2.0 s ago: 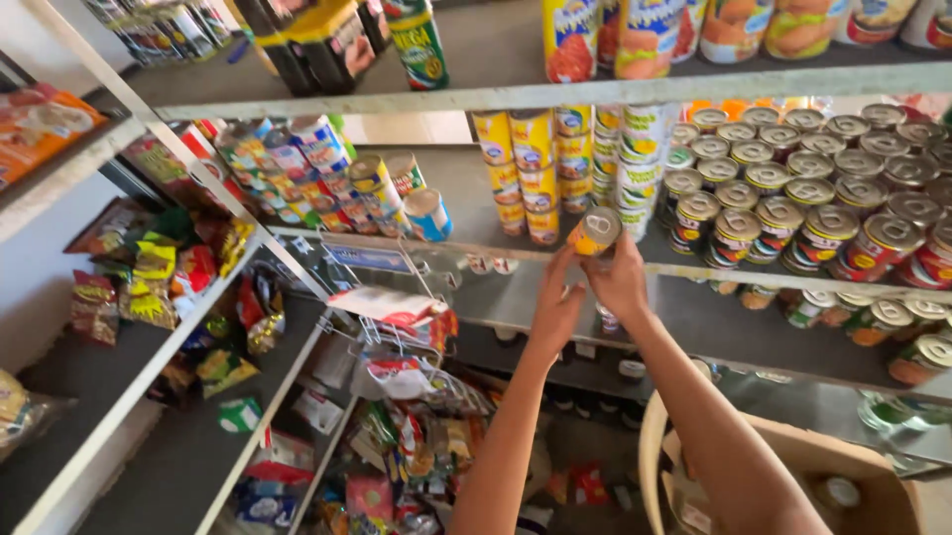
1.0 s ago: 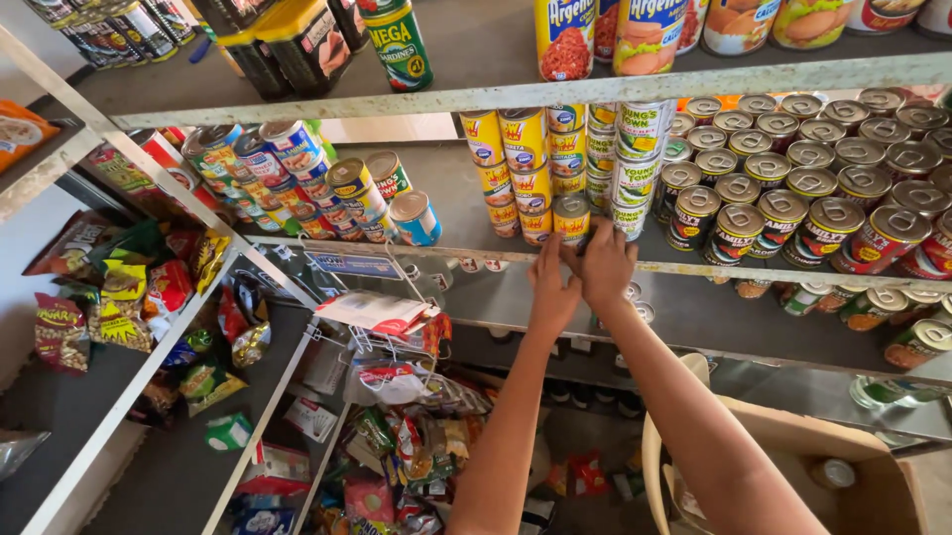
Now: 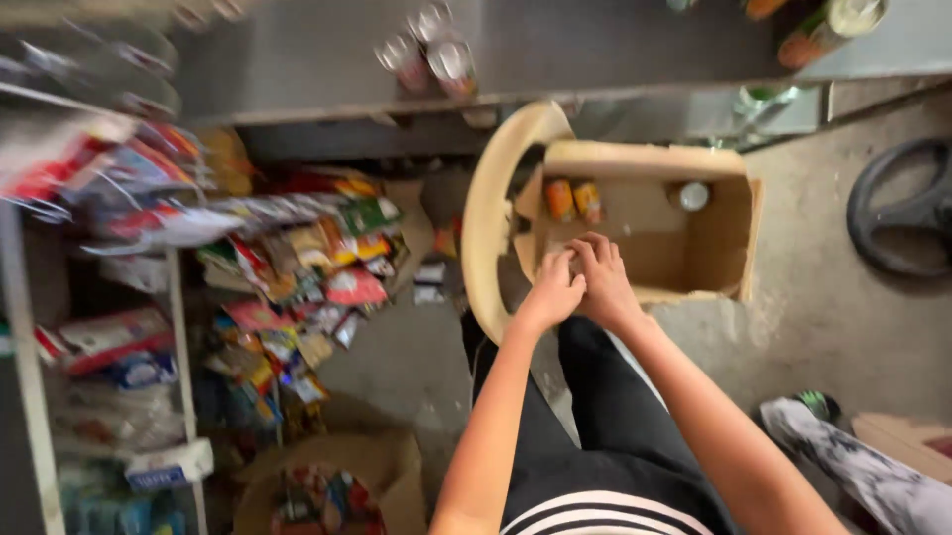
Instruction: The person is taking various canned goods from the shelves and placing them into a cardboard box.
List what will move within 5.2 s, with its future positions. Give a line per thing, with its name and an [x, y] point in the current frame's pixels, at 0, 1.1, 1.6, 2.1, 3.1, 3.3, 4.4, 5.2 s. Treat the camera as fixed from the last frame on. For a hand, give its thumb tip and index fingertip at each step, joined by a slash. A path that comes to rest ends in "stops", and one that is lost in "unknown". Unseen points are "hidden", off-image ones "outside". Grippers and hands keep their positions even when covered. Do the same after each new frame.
small yellow can: [589, 202] [593, 167] [599, 229] [541, 242] outside outside outside outside
left hand: [583, 276]/[573, 246] [594, 228]/[588, 216] [591, 240]/[585, 231] [501, 238]/[525, 229] [302, 53]/outside [309, 51]/outside [584, 277]/[582, 217] [607, 246]/[596, 230]
right hand: [575, 282]/[572, 241] [610, 194]/[594, 147] [602, 262]/[612, 202] [545, 271]/[537, 234] outside outside [591, 235]/[591, 211] [602, 246]/[606, 206]

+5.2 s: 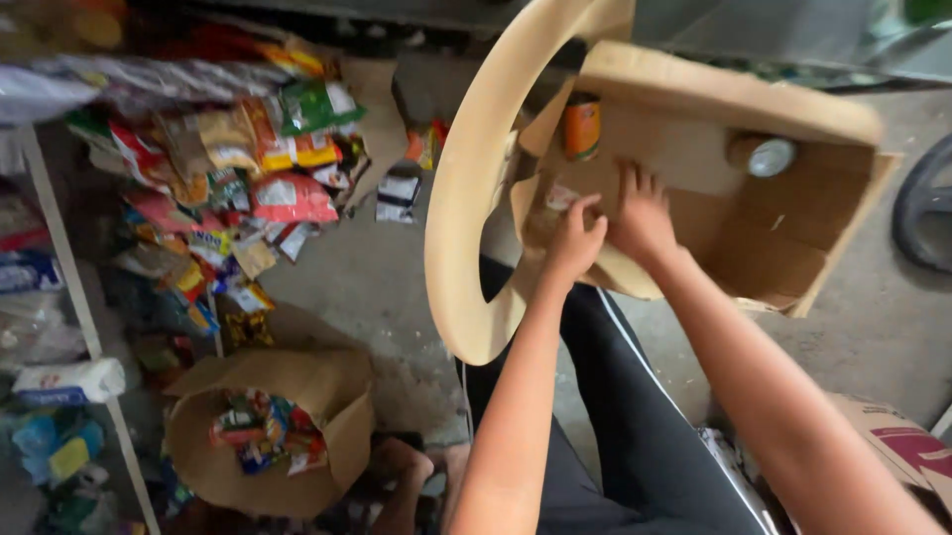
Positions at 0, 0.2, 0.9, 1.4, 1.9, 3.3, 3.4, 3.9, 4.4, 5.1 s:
small yellow can: [582, 126] [582, 126] [593, 210] [551, 244] outside hidden hidden hidden hidden hidden
left hand: [605, 219]/[595, 195] [607, 203]/[587, 181] [558, 195]/[582, 189] [580, 276]/[518, 197] outside unknown
right hand: [599, 219]/[618, 163] [592, 179]/[607, 106] [606, 255]/[623, 166] [542, 323]/[541, 214] [78, 95]/outside unknown

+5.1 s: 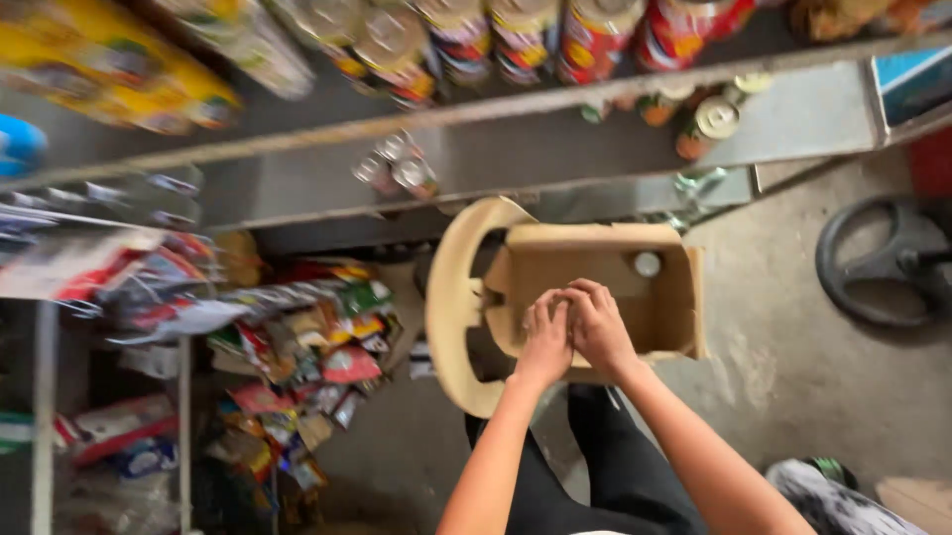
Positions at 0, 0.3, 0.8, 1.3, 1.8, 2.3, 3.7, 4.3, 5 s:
small yellow can: [644, 265] [644, 265] [669, 233] [641, 264] [588, 301] [485, 246] [296, 100] [287, 100] [303, 105]
left hand: [569, 332]/[567, 296] [616, 334]/[615, 304] [637, 313]/[633, 297] [621, 315]/[613, 301] [574, 296]/[581, 284] [461, 275]/[453, 244] [307, 180]/[240, 126] [324, 201]/[255, 139] unknown
right hand: [574, 316]/[566, 293] [642, 314]/[635, 291] [667, 268]/[656, 231] [652, 266]/[641, 247] [610, 279]/[591, 260] [484, 282]/[474, 252] [253, 128]/[213, 82] [284, 137]/[224, 69] unknown

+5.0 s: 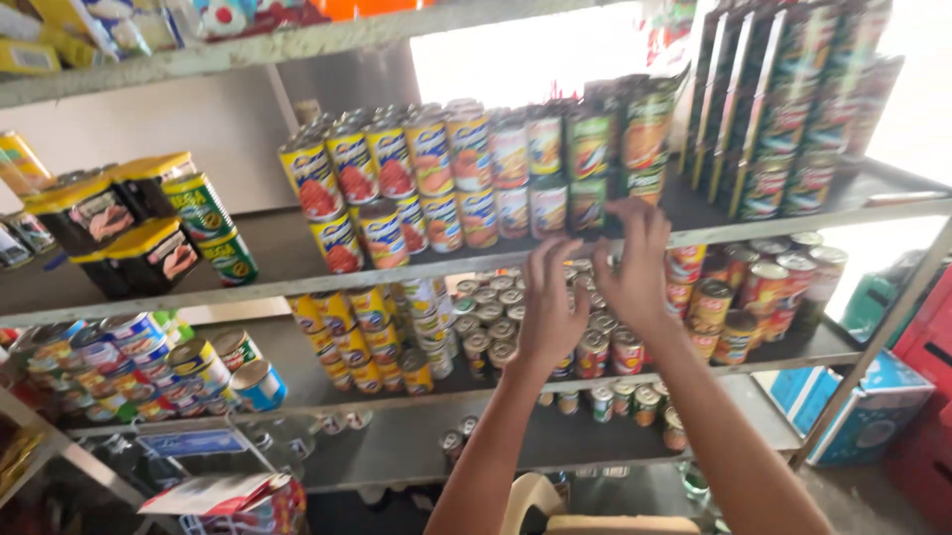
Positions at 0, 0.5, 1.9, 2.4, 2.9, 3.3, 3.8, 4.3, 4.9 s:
green Fresca tuna can: [647, 129] [647, 129] [658, 380] [641, 515] outside outside outside hidden hidden
green Fresca tuna can: [641, 186] [642, 195] [633, 441] outside outside outside hidden hidden hidden
left hand: [580, 283]/[575, 241] [632, 259]/[610, 232] [657, 463]/[625, 410] outside outside outside outside outside [633, 345]/[637, 300]
right hand: [600, 249]/[610, 208] [634, 176]/[676, 129] [649, 424]/[643, 390] outside/[629, 527] outside outside outside outside [654, 339]/[649, 301]

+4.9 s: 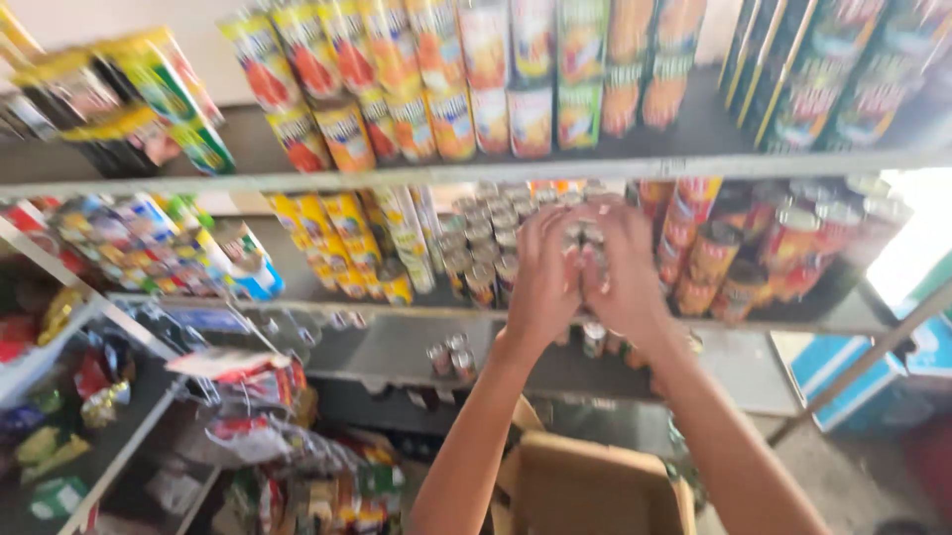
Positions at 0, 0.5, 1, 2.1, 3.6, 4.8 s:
green Fresca tuna can: [677, 25] outside outside [577, 415] [552, 498] [556, 517]
left hand: [570, 260]/[574, 210] [622, 142]/[623, 92] [617, 135]/[598, 112] [535, 396]/[554, 401] outside/[539, 515] [609, 289]/[617, 258]
right hand: [591, 255]/[585, 211] [655, 20]/outside [626, 45]/[672, 10] [572, 418]/[586, 381] [537, 492]/[543, 465] [625, 282]/[622, 248]

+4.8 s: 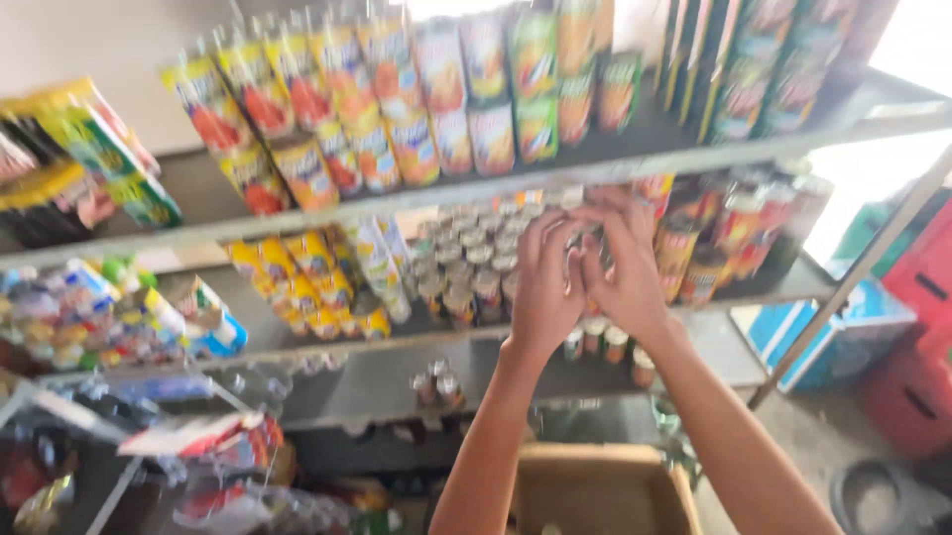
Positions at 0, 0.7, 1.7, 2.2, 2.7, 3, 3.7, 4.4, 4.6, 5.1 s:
green Fresca tuna can: [617, 92] [597, 92] [601, 293] [583, 474] [611, 523] [592, 528] outside outside hidden hidden
left hand: [573, 255]/[577, 218] [586, 152]/[577, 131] [603, 309]/[591, 257] [571, 482]/[562, 449] [560, 521]/[556, 506] [565, 529]/[558, 517] [573, 520]/[563, 492] [606, 340]/[597, 296] [641, 223]/[638, 167] [608, 155]/[596, 137]
right hand: [588, 244]/[580, 208] [590, 122]/[595, 61] [605, 314]/[611, 252] [595, 453]/[589, 446] [590, 514]/[591, 491] [573, 516]/[577, 492] [585, 520]/[577, 483] [614, 344]/[607, 301] [650, 224]/[655, 176] [586, 76]/outside

